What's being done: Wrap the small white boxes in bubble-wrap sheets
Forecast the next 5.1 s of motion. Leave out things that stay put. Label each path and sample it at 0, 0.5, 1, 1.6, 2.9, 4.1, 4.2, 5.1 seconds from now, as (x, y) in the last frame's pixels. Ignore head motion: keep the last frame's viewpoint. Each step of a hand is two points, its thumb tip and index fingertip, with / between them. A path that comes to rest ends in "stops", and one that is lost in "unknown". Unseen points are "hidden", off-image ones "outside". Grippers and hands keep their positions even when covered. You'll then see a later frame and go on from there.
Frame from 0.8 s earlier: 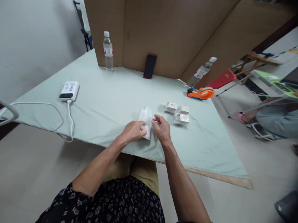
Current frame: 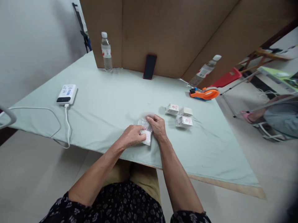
small white box: (146, 138) (146, 138) (146, 138) (143, 141) (142, 132) stops
clear bubble-wrap sheet: (145, 126) (147, 127) (144, 129) (143, 138) (142, 127) (141, 130) stops
left hand: (143, 136)/(146, 134) (143, 135)/(146, 133) (142, 134)/(140, 119) (138, 140)/(143, 134) (142, 132)/(140, 116) (142, 129)/(140, 117) (142, 128)/(139, 117) (137, 128)/(137, 117)
right hand: (147, 117)/(148, 120) (148, 118)/(146, 118) (148, 126)/(145, 127) (147, 141)/(142, 137) (143, 131)/(147, 120) (145, 125)/(141, 122) (144, 126)/(140, 123) (148, 134)/(146, 123)

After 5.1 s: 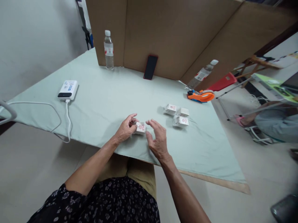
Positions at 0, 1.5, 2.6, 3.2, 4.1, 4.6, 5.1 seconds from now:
clear bubble-wrap sheet: (141, 128) (139, 127) (138, 127) (139, 127) (137, 127) (134, 128) (133, 127)
left hand: (137, 126)/(137, 115) (137, 126)/(139, 114) (136, 126)/(140, 116) (135, 129)/(140, 126) (133, 127)/(138, 123) (130, 129)/(138, 122) (128, 132)/(139, 123)
right hand: (148, 131)/(146, 121) (144, 131)/(142, 121) (140, 131)/(138, 126) (140, 132)/(138, 126) (138, 131)/(136, 125) (137, 130)/(137, 123) (137, 129)/(137, 123)

